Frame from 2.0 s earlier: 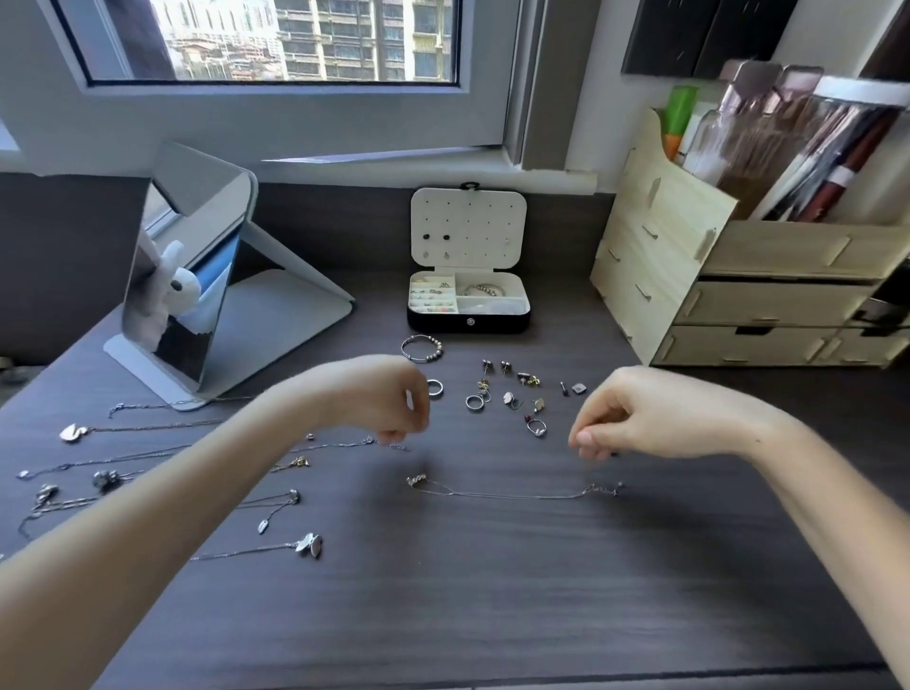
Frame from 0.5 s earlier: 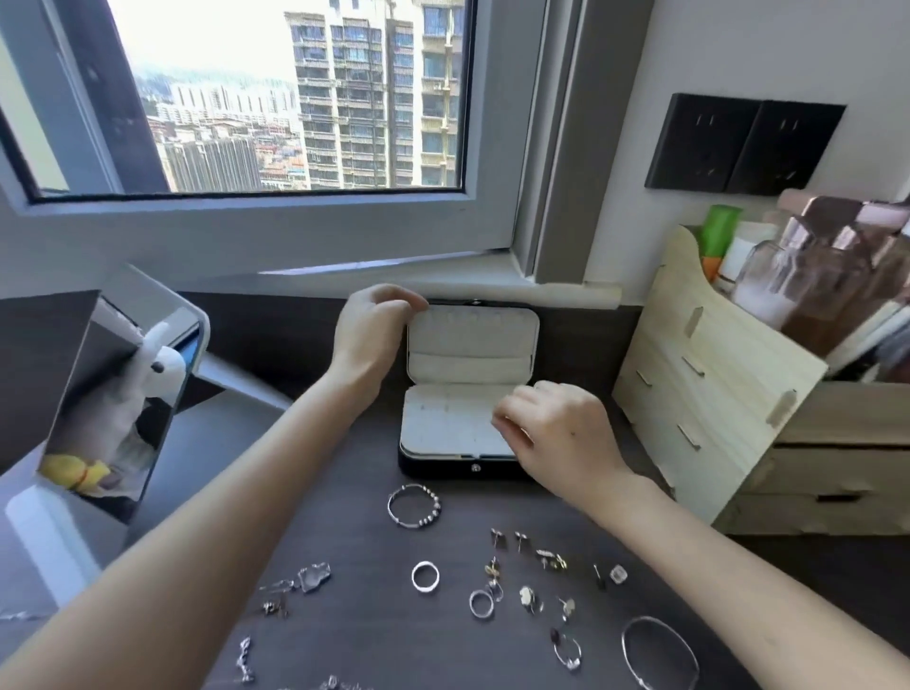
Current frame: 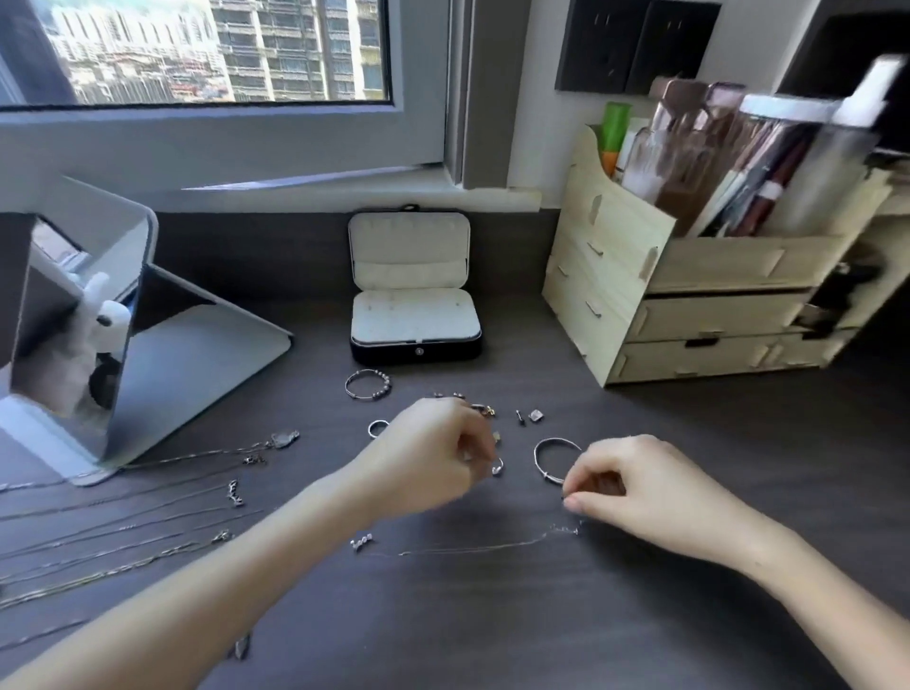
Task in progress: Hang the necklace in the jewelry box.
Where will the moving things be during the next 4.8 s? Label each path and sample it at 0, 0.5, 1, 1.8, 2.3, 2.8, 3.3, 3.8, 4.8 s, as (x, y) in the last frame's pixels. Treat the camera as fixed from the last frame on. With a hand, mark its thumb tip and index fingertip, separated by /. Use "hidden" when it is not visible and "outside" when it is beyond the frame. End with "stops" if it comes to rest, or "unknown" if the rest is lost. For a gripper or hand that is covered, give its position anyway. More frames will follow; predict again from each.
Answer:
thin silver necklace with small pendant: (466, 548) (558, 535) (508, 537) (439, 520) (437, 485) (450, 406) (479, 385) (445, 220) (412, 206)
left hand: (486, 457)/(492, 464) (556, 516)/(555, 504) (554, 509)/(552, 506) (492, 461)/(475, 481) (443, 398)/(441, 428) (415, 335)/(406, 367) (404, 313)/(416, 372) (363, 270)/(379, 257) (398, 285)/(391, 289)
right hand: (557, 498)/(564, 502) (569, 516)/(584, 530) (565, 439)/(576, 457) (531, 380)/(533, 403) (522, 366)/(514, 384) (425, 408)/(428, 375) (394, 284)/(412, 311) (375, 93)/(391, 121) (393, 119)/(400, 136)

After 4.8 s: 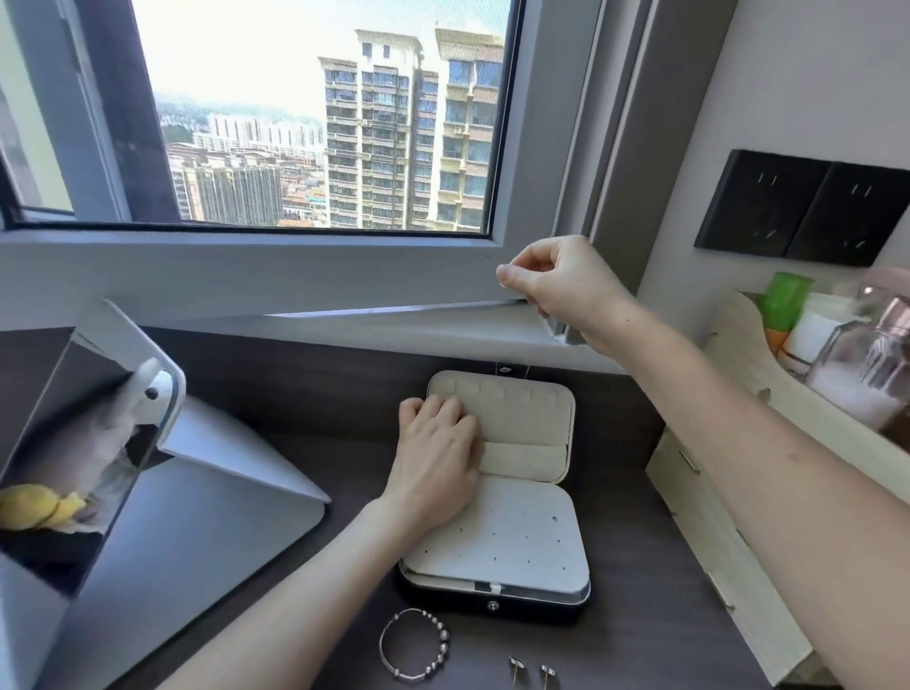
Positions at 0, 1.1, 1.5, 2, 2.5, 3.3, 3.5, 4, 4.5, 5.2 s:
thin silver necklace with small pendant: (509, 370) (500, 410) (500, 402) (496, 416) (504, 410) stops
silver necklace with round bead pendant: (412, 689) (412, 689) (412, 689) (412, 689) (412, 689) (412, 689) (412, 689) outside outside (423, 640)
left hand: (469, 445)/(459, 453) (498, 394)/(496, 398) (481, 392)/(472, 396) (486, 410)/(472, 419) (447, 449)/(476, 442) (329, 580)/(379, 576) outside outside outside outside
right hand: (500, 266)/(504, 283) (492, 393)/(493, 401) (520, 386)/(513, 398) (509, 400)/(510, 412) (546, 433)/(513, 398) outside outside outside (519, 668)/outside (592, 608)/outside

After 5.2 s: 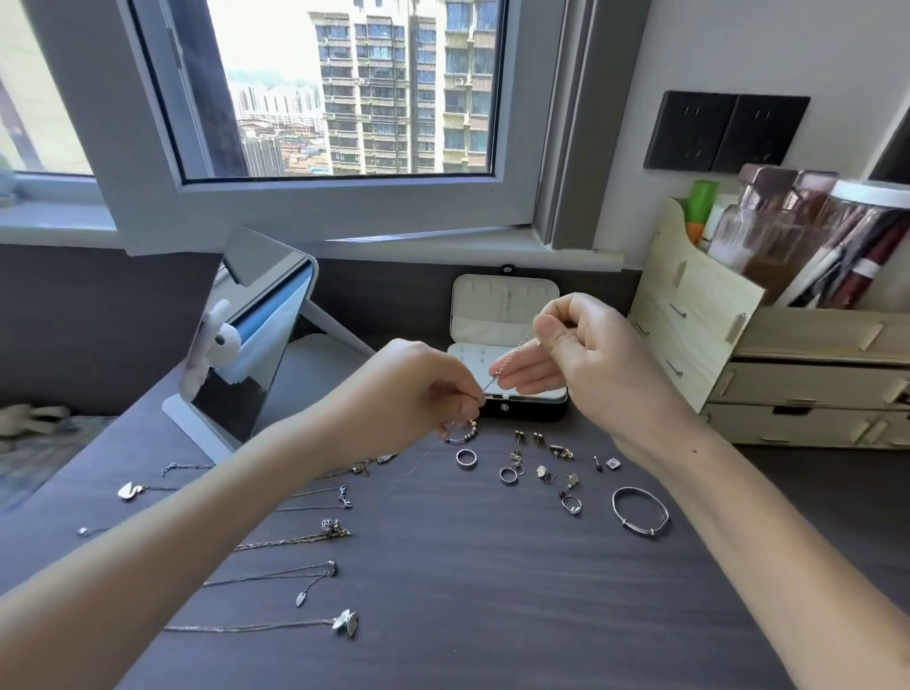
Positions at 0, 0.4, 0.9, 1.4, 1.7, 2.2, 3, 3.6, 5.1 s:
silver necklace with round bead pendant: (462, 413) (463, 415) (483, 418) (500, 421) (525, 341) (553, 245) (530, 275) (523, 288) (524, 299)
left hand: (466, 402)/(481, 411) (465, 370)/(473, 373) (486, 354)/(477, 378) (469, 322)/(468, 344) (481, 296)/(491, 307) (501, 319)/(517, 310) (512, 338)/(513, 337) (514, 277)/(520, 288) (508, 303)/(504, 310)
right hand: (536, 312)/(534, 335) (561, 304)/(546, 322) (519, 333)/(506, 345) (465, 351)/(470, 366) (510, 239)/(510, 254) (551, 145)/(546, 167) (529, 218)/(527, 235) (520, 269)/(520, 280) (534, 287)/(526, 277)

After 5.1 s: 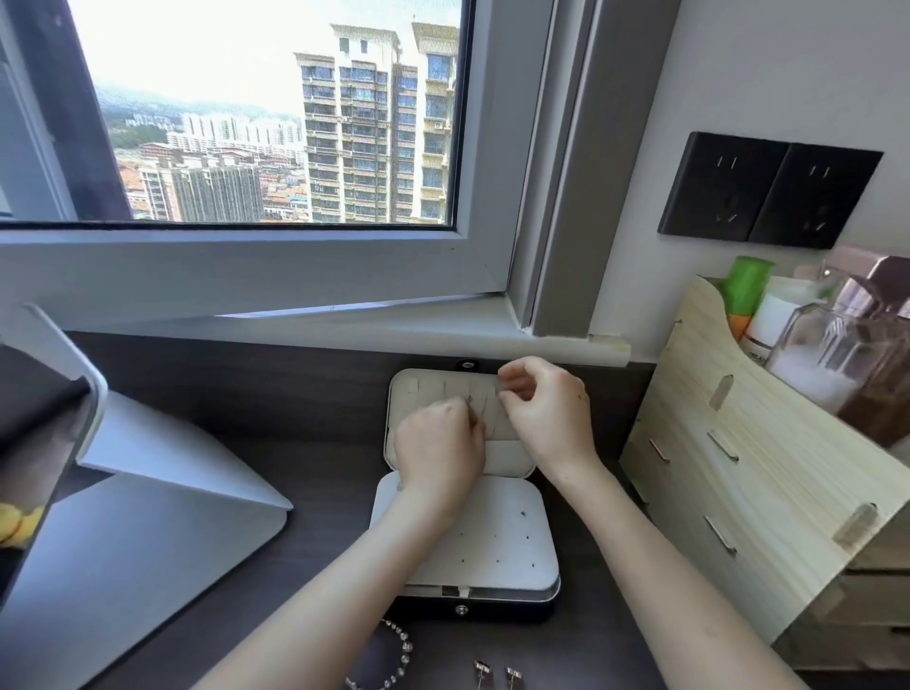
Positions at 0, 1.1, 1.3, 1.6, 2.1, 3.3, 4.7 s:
left hand: (471, 407)/(466, 413) (226, 630)/(229, 648) outside outside (159, 656)/(199, 628) unknown
right hand: (508, 388)/(497, 373) outside outside outside/(240, 676) (157, 653)/(134, 654) unknown

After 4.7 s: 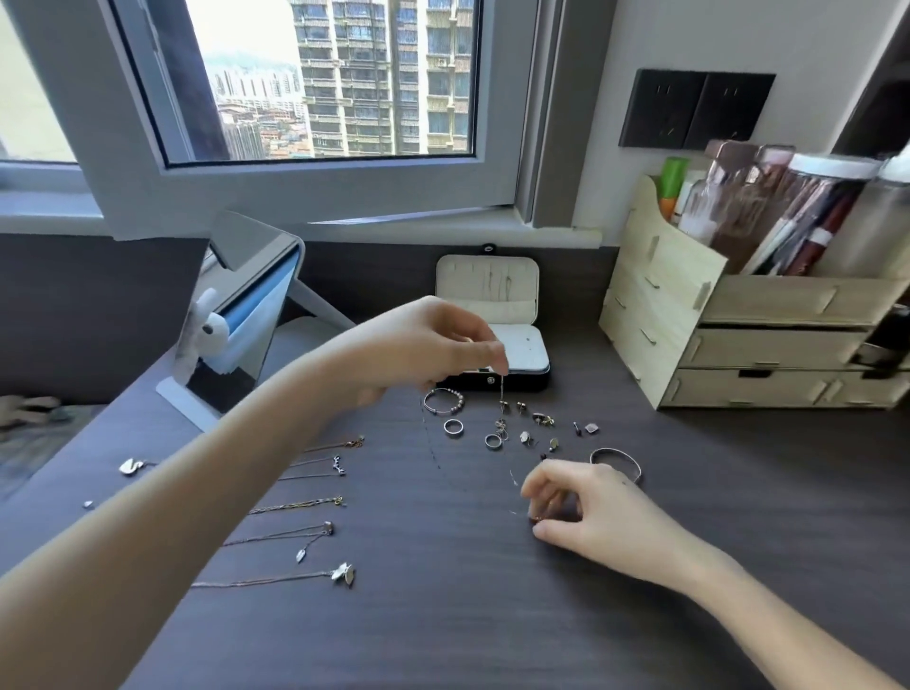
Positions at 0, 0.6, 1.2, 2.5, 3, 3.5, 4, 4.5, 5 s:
silver necklace with large translucent pendant: (500, 413) (542, 445) (507, 412) (469, 209) (471, 222) (459, 237) (470, 273) (464, 247) (465, 263)
left hand: (511, 347)/(508, 370) (524, 329)/(508, 391) (528, 337)/(526, 339) (447, 322)/(457, 316) (463, 306)/(456, 313) (468, 303)/(457, 313) (450, 275)/(449, 277) (459, 229)/(461, 231) (454, 248)/(451, 258)
right hand: (531, 524)/(522, 502) (524, 356)/(540, 370) (517, 382)/(515, 342) (467, 105)/(464, 136) (464, 113)/(460, 138) (458, 170)/(458, 196) (464, 246)/(462, 263) (462, 204)/(461, 220) (472, 251)/(475, 258)

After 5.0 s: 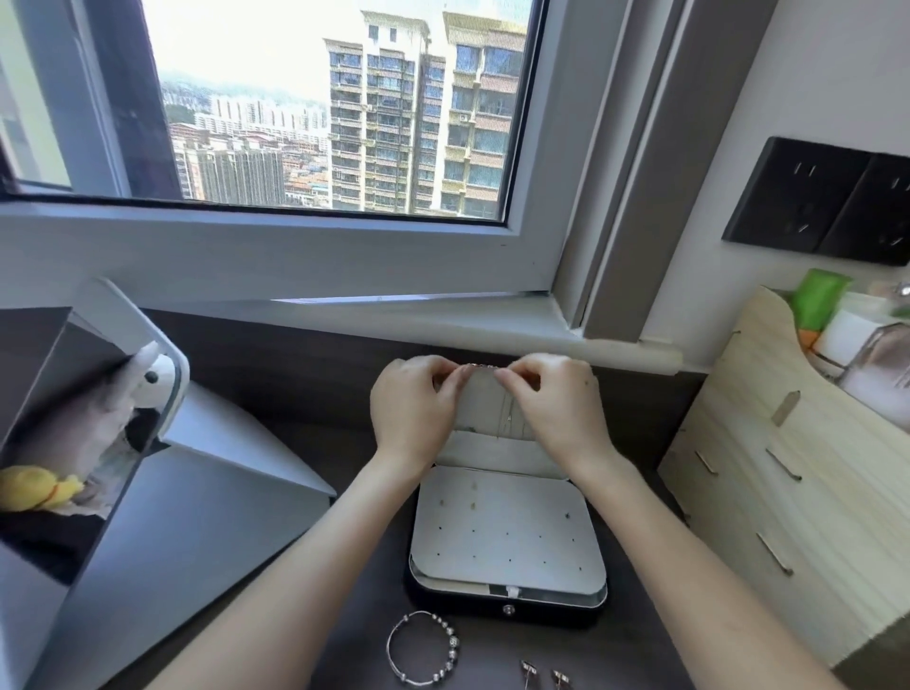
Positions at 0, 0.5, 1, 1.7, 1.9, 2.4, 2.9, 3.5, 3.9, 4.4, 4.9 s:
silver necklace with large translucent pendant: (483, 396) (484, 401) (480, 408) (481, 420) (479, 413) (477, 434) stops
left hand: (467, 356)/(460, 367) (466, 394)/(449, 410) (458, 407)/(441, 426) (446, 439)/(470, 412) (452, 438)/(450, 416) (439, 445)/(447, 419) (167, 661)/outside outside outside (343, 686)/(333, 675) (340, 664)/outside
right hand: (493, 366)/(496, 373) (504, 376)/(520, 413) (493, 402)/(503, 421) (512, 424)/(479, 393) (506, 444)/(473, 393) (507, 438)/(472, 388) outside outside (293, 602)/(265, 653) (355, 572)/(329, 627) (424, 537)/(392, 588)

